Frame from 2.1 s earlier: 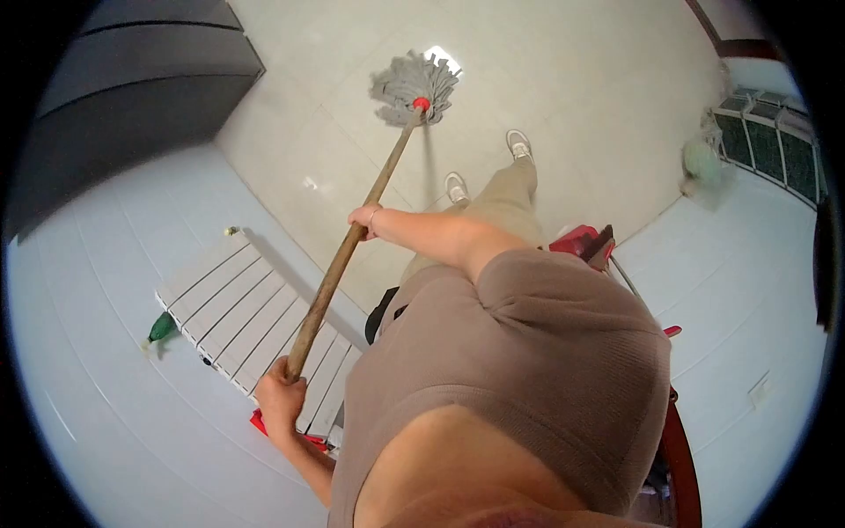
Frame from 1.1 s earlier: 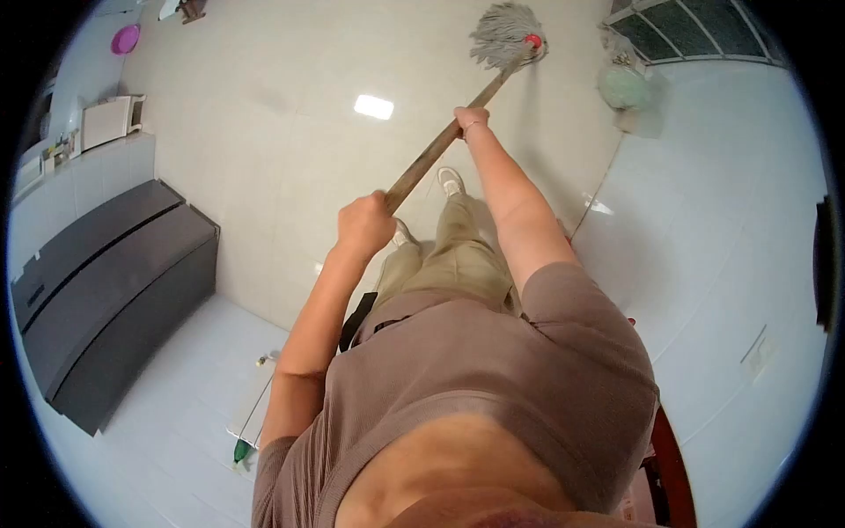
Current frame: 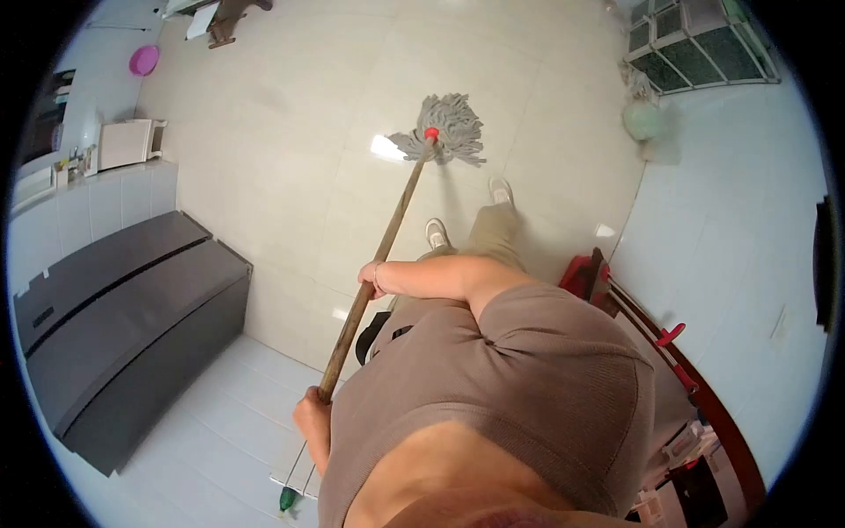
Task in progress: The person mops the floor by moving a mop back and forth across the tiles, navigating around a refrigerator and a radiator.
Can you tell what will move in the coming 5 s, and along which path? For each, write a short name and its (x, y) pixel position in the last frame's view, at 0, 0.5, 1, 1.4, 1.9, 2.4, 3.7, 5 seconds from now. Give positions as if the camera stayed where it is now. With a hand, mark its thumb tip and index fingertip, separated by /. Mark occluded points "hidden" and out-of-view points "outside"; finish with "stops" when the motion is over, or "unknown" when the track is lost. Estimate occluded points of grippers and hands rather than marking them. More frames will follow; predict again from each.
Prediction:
wooden-handled gray string mop: (397, 218) (471, 66) (558, 14) (499, 47) outside outside outside outside
left hand: (325, 391)/(323, 389) (385, 156)/(382, 151) (511, 54)/(507, 50) (388, 107)/(389, 101) outside outside unknown
right hand: (359, 275)/(362, 272) (431, 85)/(433, 88) (521, 33)/(521, 37) (447, 77)/(448, 83) (466, 3)/(466, 7) outside outside outside

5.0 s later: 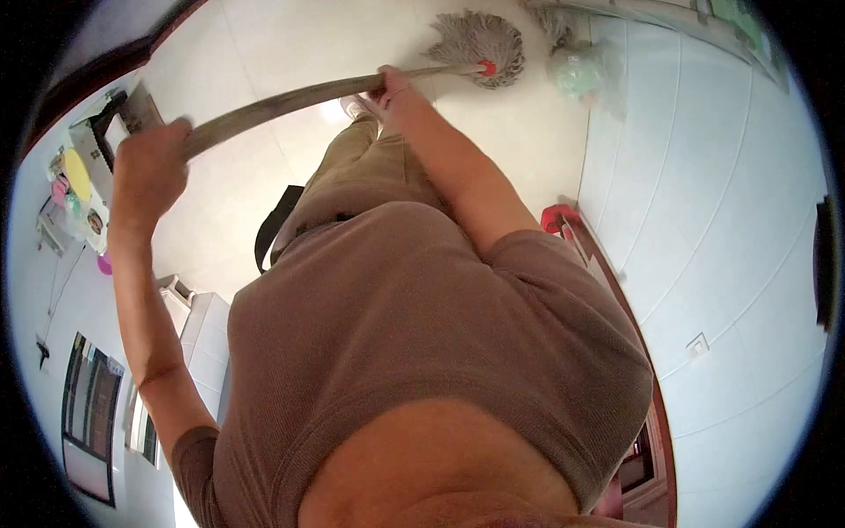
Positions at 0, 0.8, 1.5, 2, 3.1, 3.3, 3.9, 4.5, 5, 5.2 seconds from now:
wooden-handled gray string mop: (370, 82) (462, 129) (257, 134) (213, 32) (136, 130) (133, 140) (103, 160) (99, 163) (101, 165) (91, 164)
left hand: (171, 146)/(178, 136) (396, 142)/(395, 135) (160, 241)/(164, 234) (142, 198)/(141, 194) (140, 263)/(140, 257) (137, 269)/(137, 265) (103, 262)/(106, 258) (101, 252)/(107, 250) (120, 241)/(125, 239) (108, 227)/(112, 226)
right hand: (376, 68)/(375, 74) (484, 112)/(482, 118) (296, 94)/(295, 96) (240, 39)/(242, 39) (177, 120)/(177, 120) (174, 130)/(173, 131) (141, 156)/(146, 154) (134, 162)/(138, 158) (126, 164)/(129, 161) (117, 156)/(117, 154)

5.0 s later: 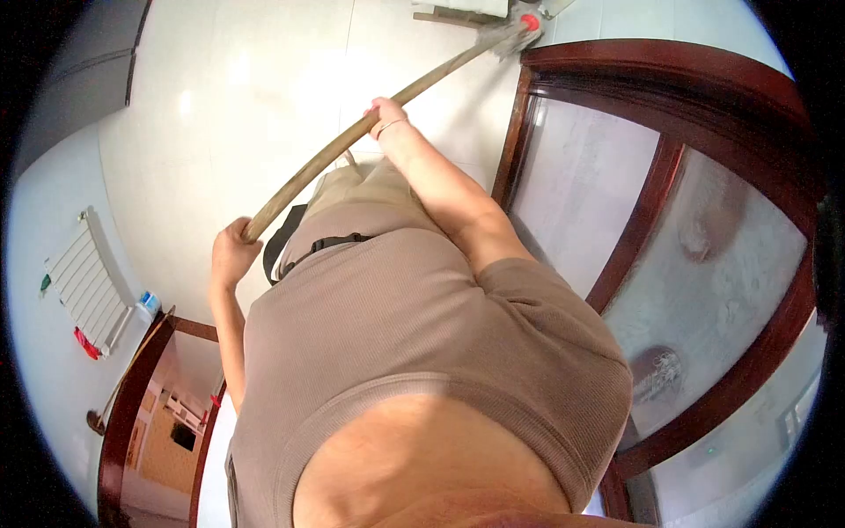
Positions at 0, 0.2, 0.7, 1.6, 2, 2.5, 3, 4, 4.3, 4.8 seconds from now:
wooden-handled gray string mop: (408, 92) (436, 69) (436, 87) (337, 171) (282, 111) (220, 58) (282, 43) (234, 77) (224, 73) (229, 82)
left hand: (253, 239)/(251, 221) (279, 204)/(279, 184) (248, 184)/(251, 173) (202, 152)/(209, 153) (131, 134)/(139, 132) (56, 183)/(62, 166) (105, 93)/(110, 87) (95, 174)/(100, 166) (118, 211)/(122, 202) (132, 219)/(135, 211)
right hand: (373, 98)/(375, 99) (405, 72)/(406, 76) (395, 81)/(397, 83) (369, 147)/(367, 147) (315, 98)/(315, 97) (199, 79)/(202, 81) (277, 47)/(281, 50) (245, 86)/(251, 87) (230, 93)/(238, 93) (243, 104)/(244, 106)

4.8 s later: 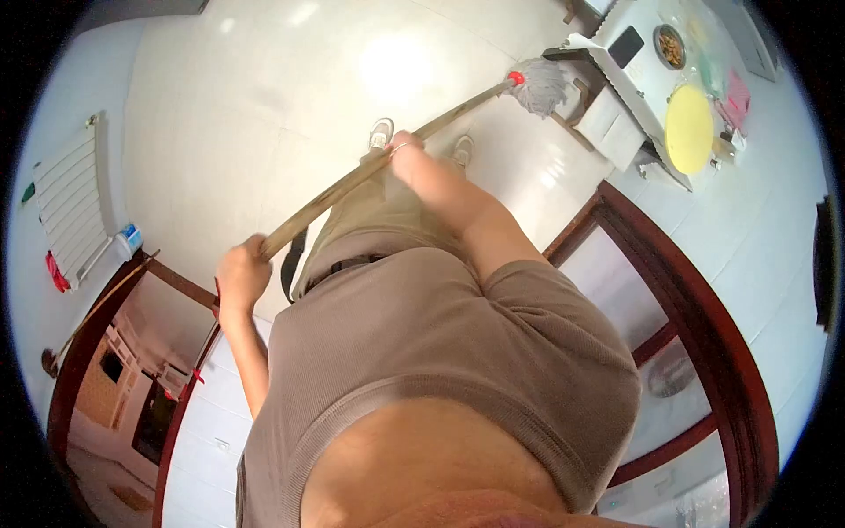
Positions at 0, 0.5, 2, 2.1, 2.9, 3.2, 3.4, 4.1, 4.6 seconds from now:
wooden-handled gray string mop: (429, 129) (409, 114) (358, 187) (382, 208) (332, 219) (257, 190) (207, 178) (255, 158) (297, 270)
left hand: (262, 253)/(265, 241) (280, 286)/(273, 270) (152, 319)/(150, 294) (177, 302)/(180, 277) (203, 242)/(214, 231) (107, 260)/(113, 247) (95, 299)/(96, 286) (88, 267)/(92, 252) (161, 336)/(166, 324)
right hand: (398, 134)/(395, 135) (371, 130)/(375, 132) (319, 147)/(323, 147) (354, 158)/(357, 155) (357, 192)/(357, 191) (239, 167)/(239, 168) (190, 167)/(192, 167) (238, 100)/(238, 100) (332, 200)/(333, 196)

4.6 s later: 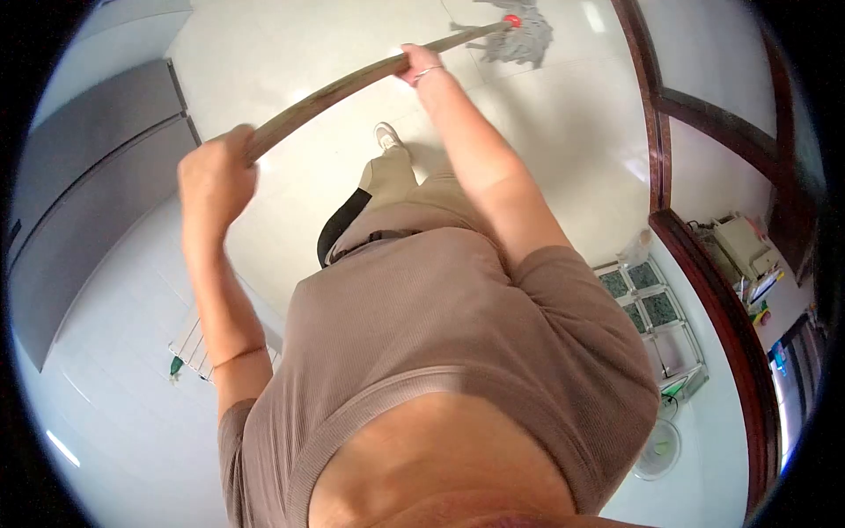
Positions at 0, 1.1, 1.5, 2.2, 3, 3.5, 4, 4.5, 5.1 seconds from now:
wooden-handled gray string mop: (396, 63) (333, 196) (272, 230) (288, 128) (391, 135) (283, 220) (244, 148) (358, 59) (563, 107)
left hand: (246, 154)/(250, 130) (246, 278)/(250, 263) (249, 372)/(244, 361) (256, 269)/(256, 264) (302, 277)/(298, 262) (274, 359)/(268, 353) (236, 258)/(235, 256) (296, 173)/(298, 175) (469, 168)/(468, 161)
right hand: (399, 41)/(399, 43) (339, 174)/(345, 180) (269, 255)/(271, 255) (280, 128)/(282, 128) (361, 152)/(365, 149) (280, 251)/(283, 247) (243, 163)/(246, 161) (336, 59)/(339, 59) (529, 86)/(530, 88)

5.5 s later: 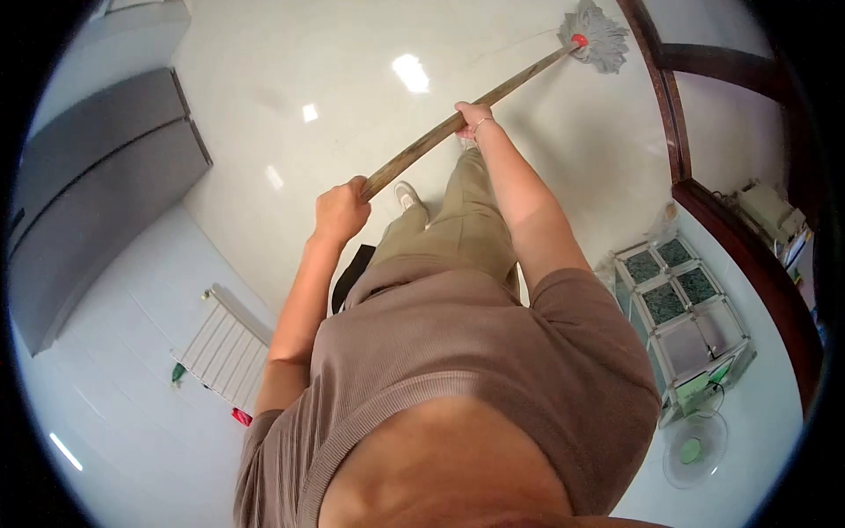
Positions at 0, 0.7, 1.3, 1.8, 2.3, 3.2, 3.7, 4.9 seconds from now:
wooden-handled gray string mop: (491, 96) (304, 265) (287, 271) (465, 203) (547, 228) (352, 318) (317, 335) (529, 294)
left hand: (359, 197)/(362, 186) (269, 394)/(265, 381) (230, 403)/(224, 390) (326, 330)/(320, 311) (478, 285)/(478, 274) (293, 410)/(291, 401) (294, 435)/(291, 430) (473, 333)/(473, 327)
right hand: (455, 102)/(459, 107) (294, 288)/(308, 283) (269, 274)/(271, 272) (420, 181)/(426, 176) (551, 191)/(553, 192) (332, 313)/(337, 315) (301, 337)/(303, 335) (538, 261)/(539, 255)

